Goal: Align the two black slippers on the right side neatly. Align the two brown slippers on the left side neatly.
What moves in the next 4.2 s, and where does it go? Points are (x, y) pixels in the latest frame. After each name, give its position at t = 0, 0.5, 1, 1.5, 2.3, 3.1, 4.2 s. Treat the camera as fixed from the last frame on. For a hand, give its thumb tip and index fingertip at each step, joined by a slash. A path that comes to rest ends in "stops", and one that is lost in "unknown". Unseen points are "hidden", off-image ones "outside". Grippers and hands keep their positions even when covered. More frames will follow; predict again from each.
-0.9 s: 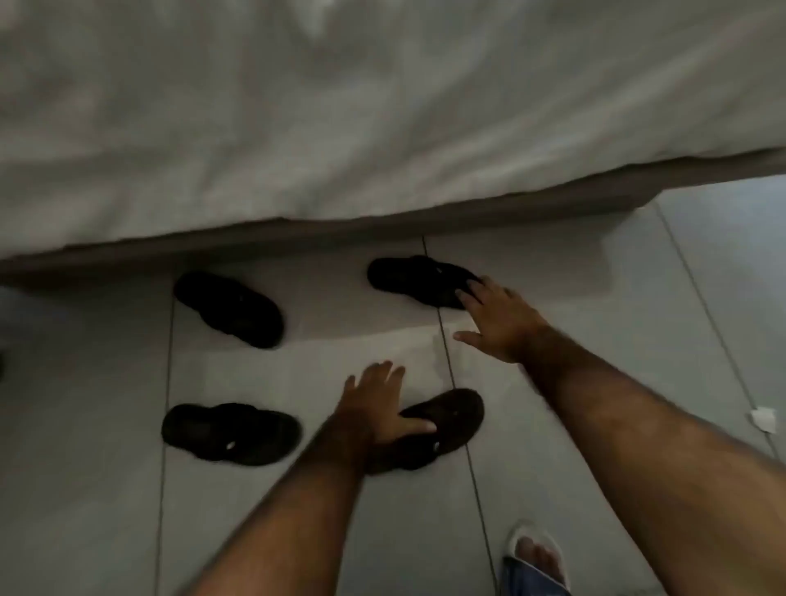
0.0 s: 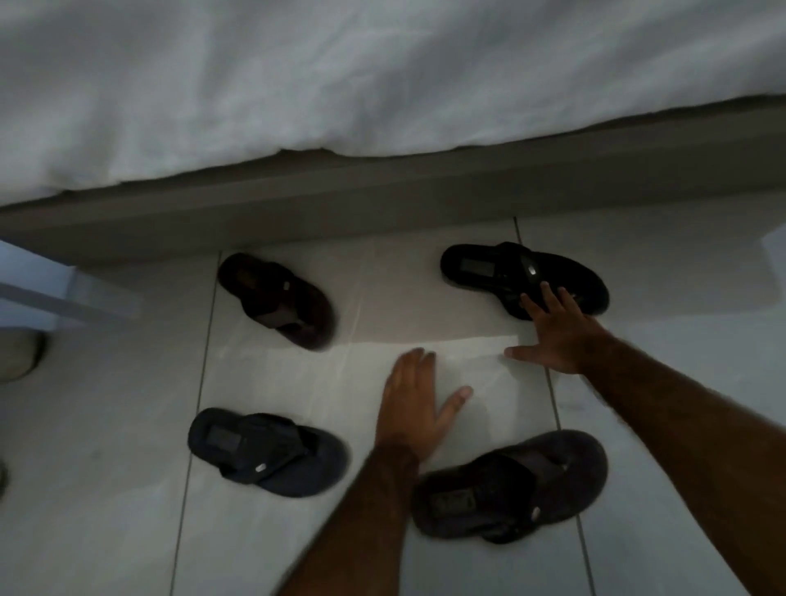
black slipper: (524, 279) (524, 279) (542, 285) (646, 287) (673, 273) (707, 309) (704, 316)
black slipper: (268, 452) (273, 455) (390, 394) (540, 325) (603, 284) (628, 319) (621, 321)
brown slipper: (511, 487) (511, 487) (511, 487) (511, 487) (511, 487) (511, 487) (462, 373)
left hand: (463, 387)/(430, 357) (247, 380)/(207, 404) (407, 364)/(369, 369) (592, 324)/(540, 293) (601, 314)/(604, 251) (628, 359)/(633, 288) (336, 345)/(277, 321)
right hand: (503, 352)/(525, 293) (519, 361)/(526, 292) (558, 356)/(540, 298) (642, 353)/(638, 296) (660, 305)/(663, 272) (686, 347)/(688, 309) (466, 407)/(456, 353)

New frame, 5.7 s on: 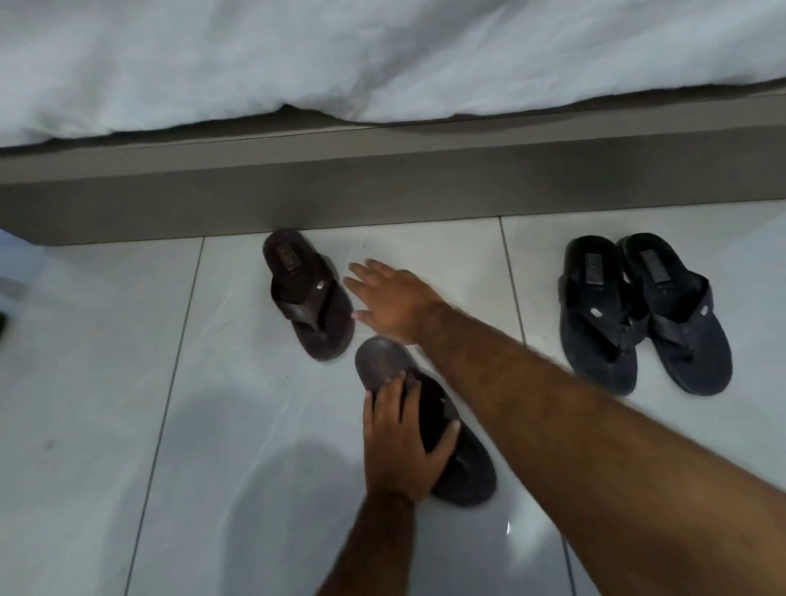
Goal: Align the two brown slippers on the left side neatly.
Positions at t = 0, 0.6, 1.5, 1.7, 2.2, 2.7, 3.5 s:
brown slipper: (308, 294) (308, 290) (391, 342) (389, 346) (372, 297) (370, 308) (372, 325)
brown slipper: (426, 420) (374, 439) (332, 351) (331, 351) (318, 298) (316, 315) (315, 331)
left hand: (454, 420)/(423, 381) (391, 456)/(358, 403) (358, 363)/(340, 323) (349, 360)/(330, 328) (325, 317)/(324, 282) (325, 340)/(321, 299) (329, 358)/(318, 311)
right hand: (358, 309)/(349, 272) (326, 335)/(315, 301) (388, 385)/(375, 350) (390, 386)/(379, 335) (366, 327)/(367, 289) (366, 340)/(362, 299) (361, 356)/(360, 306)

